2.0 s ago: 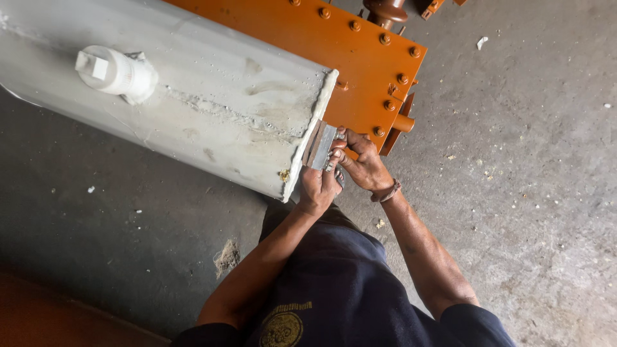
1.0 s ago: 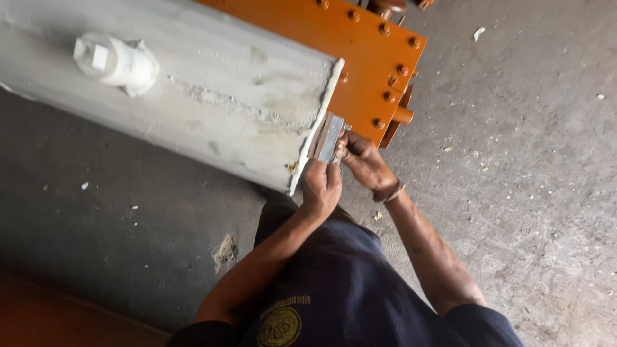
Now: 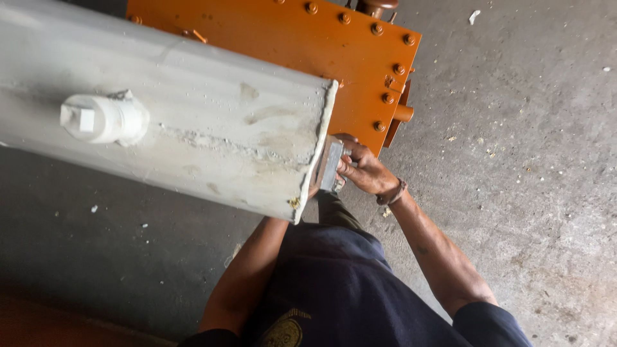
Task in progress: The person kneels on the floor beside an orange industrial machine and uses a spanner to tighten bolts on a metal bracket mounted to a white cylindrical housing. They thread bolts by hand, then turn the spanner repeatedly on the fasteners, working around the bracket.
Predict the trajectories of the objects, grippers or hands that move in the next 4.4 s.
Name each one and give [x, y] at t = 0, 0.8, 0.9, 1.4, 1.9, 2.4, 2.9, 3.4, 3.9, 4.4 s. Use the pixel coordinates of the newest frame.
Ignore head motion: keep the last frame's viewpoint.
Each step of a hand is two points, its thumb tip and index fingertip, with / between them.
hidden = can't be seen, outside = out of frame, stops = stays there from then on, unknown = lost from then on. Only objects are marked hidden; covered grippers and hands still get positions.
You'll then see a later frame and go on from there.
left hand: [306, 142]/[318, 128] [314, 159]/[328, 150] [314, 161]/[327, 152] [310, 174]/[324, 166] [310, 189]/[322, 182] [316, 191]/[325, 184] [323, 189]/[330, 184] [328, 184]/[330, 169] [327, 187]/[335, 174] [345, 188]/[340, 165]
right hand: [333, 167]/[323, 150] [339, 180]/[327, 162] [334, 180]/[326, 174] [336, 184]/[325, 183] [335, 187]/[324, 191] [336, 182]/[321, 185] [339, 188]/[330, 189] [336, 178]/[317, 170] [334, 178]/[313, 184] [344, 185]/[326, 196]

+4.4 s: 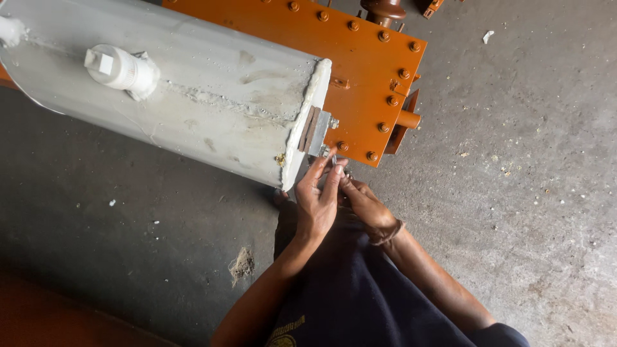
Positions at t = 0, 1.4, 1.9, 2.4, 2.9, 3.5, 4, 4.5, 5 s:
small silver open-ended spanner: [340, 170] [343, 132] [339, 137] [343, 134] [350, 134] [362, 143] [357, 153] [361, 144] [358, 137]
left hand: [337, 168]/[334, 149] [326, 155]/[336, 149] [326, 153]/[337, 153] [326, 155]/[334, 145] [331, 155]/[340, 150] [355, 157]/[355, 147] [343, 160]/[342, 157] [337, 153]/[341, 153] [333, 155]/[339, 155]
right hand: [341, 175]/[323, 186] [335, 149]/[347, 128] [332, 147]/[341, 133] [335, 144]/[342, 132] [335, 141]/[352, 131] [381, 126]/[368, 124] [347, 150]/[350, 152] [350, 150]/[360, 147] [348, 150]/[355, 137]

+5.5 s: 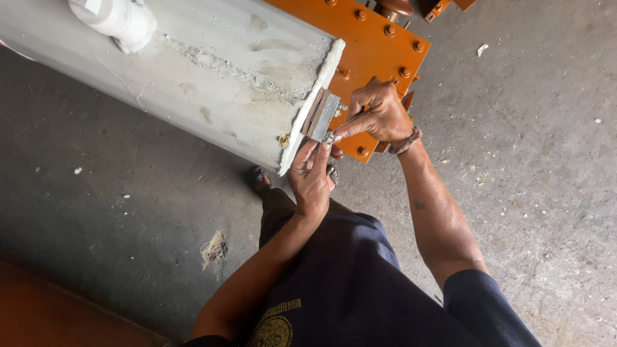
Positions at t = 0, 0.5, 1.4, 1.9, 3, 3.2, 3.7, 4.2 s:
small silver open-ended spanner: [353, 119] [352, 119] [344, 125] [346, 129] [339, 133] [337, 131] [337, 130] [338, 134]
right hand: [336, 134]/[354, 125] [333, 134]/[355, 125] [327, 135]/[344, 132] [328, 130]/[347, 132] [342, 138]/[343, 135] [343, 135]/[345, 129] [343, 134]/[346, 128] [336, 136]/[337, 128]

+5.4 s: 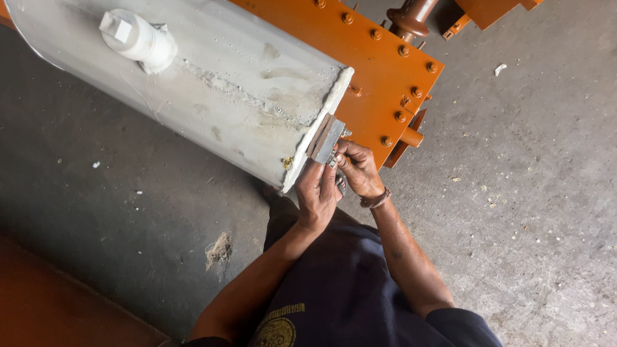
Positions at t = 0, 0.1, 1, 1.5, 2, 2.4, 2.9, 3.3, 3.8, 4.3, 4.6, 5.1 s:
small silver open-ended spanner: [341, 158] [341, 156] [344, 151] [345, 155] [348, 159] [349, 164] [349, 171] [348, 175] [350, 177] [339, 160] [337, 152] [340, 153]
left hand: [333, 161]/[339, 148] [332, 161]/[338, 148] [330, 166]/[335, 159] [331, 171]/[337, 167] [330, 174]/[336, 171] [326, 184]/[343, 171] [327, 184]/[337, 171] [332, 175]/[338, 174] [340, 178]/[344, 174] [327, 172]/[332, 171] [325, 167]/[334, 160] [327, 166]/[333, 160]
right hand: [334, 155]/[331, 158] [330, 158]/[330, 161] [332, 153]/[331, 144] [332, 156]/[332, 153] [335, 160]/[346, 164] [337, 163]/[343, 171] [341, 169]/[335, 170] [337, 166]/[329, 175] [349, 170]/[352, 179] [344, 164]/[338, 164] [341, 158]/[344, 151] [355, 156]/[342, 148]

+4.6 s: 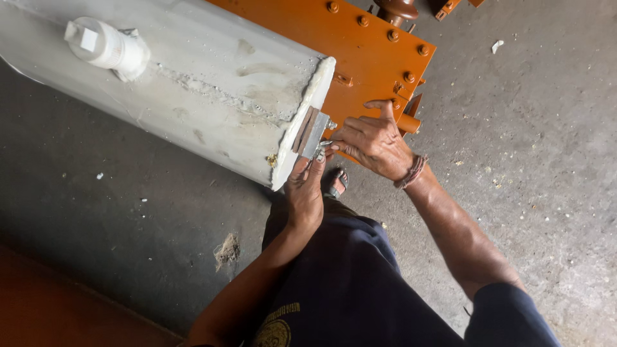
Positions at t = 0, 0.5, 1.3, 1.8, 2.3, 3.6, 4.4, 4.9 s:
small silver open-ended spanner: [331, 144] [334, 144] [346, 135] [347, 133] [343, 137] [391, 175] [394, 181] [396, 182]
left hand: [320, 159]/[328, 152] [322, 159]/[328, 152] [322, 157]/[329, 149] [322, 157]/[329, 151] [322, 158]/[328, 149] [331, 134]/[338, 121] [334, 136]/[343, 120] [335, 137]/[342, 124]
right hand: [335, 149]/[338, 141] [349, 145]/[335, 138] [334, 151]/[352, 134] [331, 147]/[352, 136] [328, 148]/[347, 141] [387, 167]/[394, 182] [390, 175]/[398, 189] [391, 177]/[399, 192]

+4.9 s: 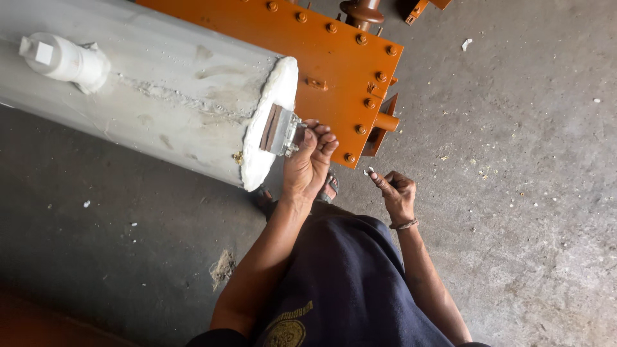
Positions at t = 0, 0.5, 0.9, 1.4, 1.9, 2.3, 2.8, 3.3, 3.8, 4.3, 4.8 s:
small silver open-ended spanner: [375, 176] [324, 137] [314, 125] [334, 136] [317, 137] [315, 130] [309, 130] [333, 115] [316, 105] [312, 110] [317, 108]
left hand: [309, 136]/[315, 123] [311, 141]/[312, 134] [306, 134]/[309, 133] [311, 139]/[313, 137] [316, 171]/[318, 166] [307, 176]/[312, 176] [306, 176]/[311, 177] [310, 168]/[316, 170] [305, 169]/[310, 170] [303, 160]/[304, 155] [297, 156]/[298, 168]
right hand: [370, 171]/[380, 186] [325, 135]/[329, 145] [302, 119]/[317, 125] [327, 136]/[334, 135] [317, 132]/[315, 140] [315, 126]/[314, 128] [304, 128]/[305, 136] [327, 127]/[340, 114] [319, 125]/[328, 100] [312, 124]/[322, 96] [322, 122]/[325, 100]

